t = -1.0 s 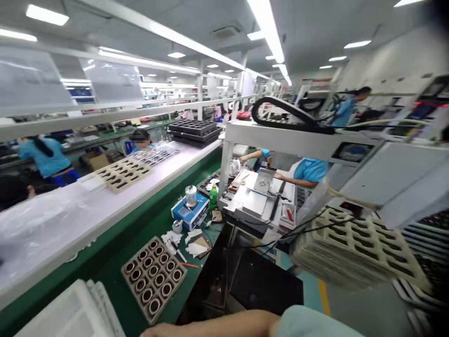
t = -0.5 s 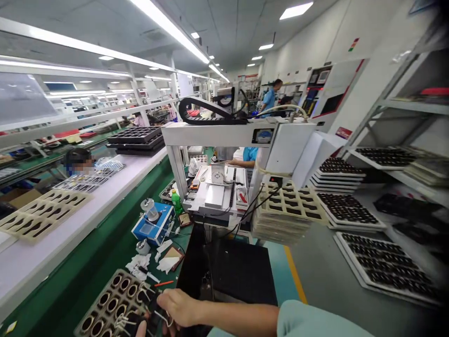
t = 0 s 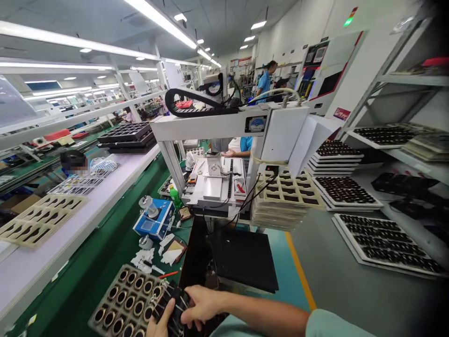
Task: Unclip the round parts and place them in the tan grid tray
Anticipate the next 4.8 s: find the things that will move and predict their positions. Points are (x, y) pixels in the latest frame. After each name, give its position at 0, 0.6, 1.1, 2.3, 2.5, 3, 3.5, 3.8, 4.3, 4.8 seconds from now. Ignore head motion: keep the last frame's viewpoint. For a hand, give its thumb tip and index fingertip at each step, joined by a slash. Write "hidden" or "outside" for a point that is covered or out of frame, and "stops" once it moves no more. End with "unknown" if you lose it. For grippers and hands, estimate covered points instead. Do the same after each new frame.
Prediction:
round gold-rimmed part: (172, 309) (182, 296) (169, 331) outside outside outside (208, 263) (207, 269) (188, 282) outside
round gold-rimmed part: hidden (173, 302) outside outside outside outside (195, 287) (195, 279) (182, 300) hidden
right hand: (180, 327)/(185, 322) (186, 333)/outside (176, 326)/(176, 327) outside outside outside/(174, 334) (205, 268)/(206, 259) (207, 259)/(207, 262) (186, 273)/(185, 281) outside/(157, 329)

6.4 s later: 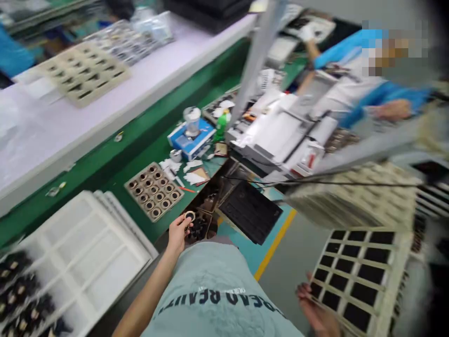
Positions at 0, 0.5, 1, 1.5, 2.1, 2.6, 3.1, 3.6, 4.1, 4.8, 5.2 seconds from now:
tan grid tray: hidden (168, 193) (156, 199) (155, 196) stops
round gold-rimmed part: (189, 217) (135, 253) (145, 246) (158, 222) (156, 223) stops
round gold-rimmed part: hidden hidden hidden hidden hidden (147, 239) (150, 226) (153, 218) (153, 220) (149, 209) (149, 209)
round gold-rimmed part: hidden outside outside outside outside outside outside outside outside outside (155, 244)
round gold-rimmed part: hidden outside outside outside outside outside outside outside outside outside (131, 269)
left hand: (193, 218)/(190, 216) (132, 255)/(136, 252) (141, 249)/(145, 245) (155, 218)/(153, 220) (152, 226)/(151, 228) (146, 232)/(145, 235) (146, 225)/(148, 227) (142, 246)/(143, 243) (108, 300)/(111, 292) outside (136, 257)/(145, 253)

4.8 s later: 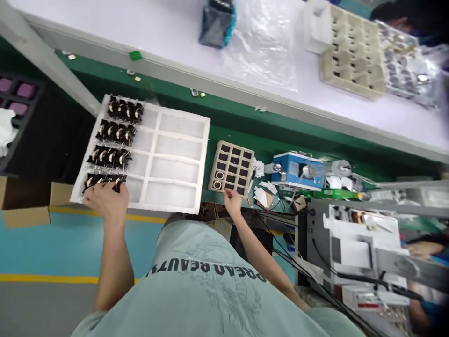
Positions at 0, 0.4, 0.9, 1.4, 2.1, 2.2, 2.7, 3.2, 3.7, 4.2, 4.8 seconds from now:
round gold-rimmed part: (118, 184) (246, 210) (265, 223) (270, 213) (257, 209) (256, 212) (262, 233) (263, 243) (250, 223) (282, 224) (288, 223)
round gold-rimmed part: (107, 183) (244, 215) (267, 215) (270, 211) (256, 206) (255, 209) (260, 226) (262, 232) (243, 221) (266, 217) (276, 213)
left hand: (129, 183)/(124, 184) (247, 209)/(239, 208) (271, 220)/(257, 205) (271, 216)/(260, 206) (255, 211)/(247, 204) (254, 215)/(247, 206) (259, 234)/(254, 215) (258, 242)/(256, 227) (246, 222)/(245, 217) (266, 210)/(266, 209) (274, 208)/(273, 207)
right hand: (224, 191)/(223, 189) (246, 205)/(233, 206) (253, 228)/(252, 221) (251, 225)/(245, 230) (251, 221)/(252, 226) (252, 220)/(252, 220) (278, 220)/(265, 216) (275, 225)/(264, 223) (248, 232)/(251, 213) (277, 222)/(281, 220) (302, 221)/(288, 218)

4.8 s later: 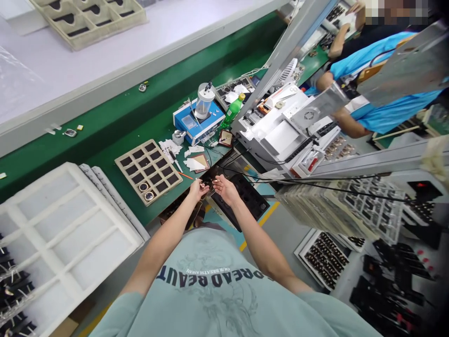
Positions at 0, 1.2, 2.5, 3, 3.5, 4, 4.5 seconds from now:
round gold-rimmed part: (215, 184) (144, 195) (138, 183) stops
round gold-rimmed part: (204, 185) (122, 220) (123, 208) (126, 191) (133, 183) (139, 185) (132, 169)
left hand: (204, 180)/(203, 180) (138, 209)/(140, 211) (126, 205)/(128, 207) (119, 208)/(126, 208) (94, 256)/(109, 251) outside outside
right hand: (220, 174)/(215, 179) (143, 198)/(143, 192) (138, 207)/(138, 199) (130, 193)/(132, 187) (139, 185)/(138, 180) (142, 185)/(143, 180) (157, 215)/(158, 213)

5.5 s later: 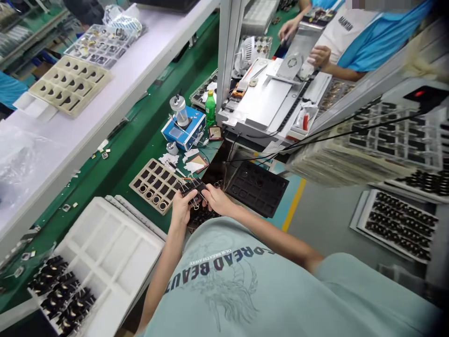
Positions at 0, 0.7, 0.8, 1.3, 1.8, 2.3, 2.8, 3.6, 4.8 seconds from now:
round gold-rimmed part: (199, 191) (190, 194) (193, 197) (174, 202) (195, 212) (207, 217) (195, 221) (219, 175) (182, 195)
round gold-rimmed part: (187, 187) (179, 194) (182, 197) (164, 206) (186, 213) (198, 216) (185, 226) (206, 187) (179, 203)
left hand: (198, 190)/(191, 187) (190, 195)/(184, 193) (190, 197)/(186, 194) (173, 205)/(168, 204) (197, 215)/(190, 208) (208, 223)/(202, 208) (195, 223)/(190, 215) (205, 183)/(203, 182) (186, 197)/(187, 200)
right hand: (201, 191)/(204, 196) (197, 218)/(197, 213) (189, 218)/(194, 219) (202, 225)/(205, 222) (191, 200)/(192, 202) (198, 205)/(198, 202) (199, 211)/(200, 204) (216, 176)/(220, 172) (187, 196)/(187, 190)

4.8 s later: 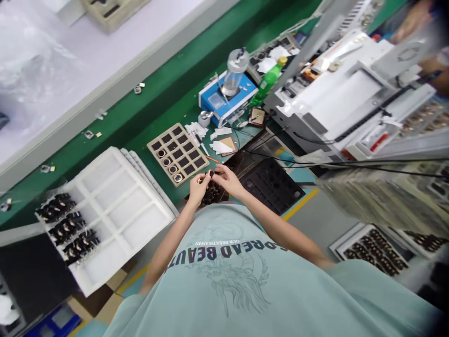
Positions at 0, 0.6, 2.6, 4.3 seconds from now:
round gold-rimmed part: (211, 173) (158, 152) (143, 153) (143, 153)
round gold-rimmed part: (202, 180) (152, 219) hidden (181, 174)
left hand: (212, 176)/(210, 179) (155, 208)/(163, 207) (159, 215)/(164, 213) unknown
right hand: (213, 175)/(212, 168) (159, 155)/(165, 155) unknown

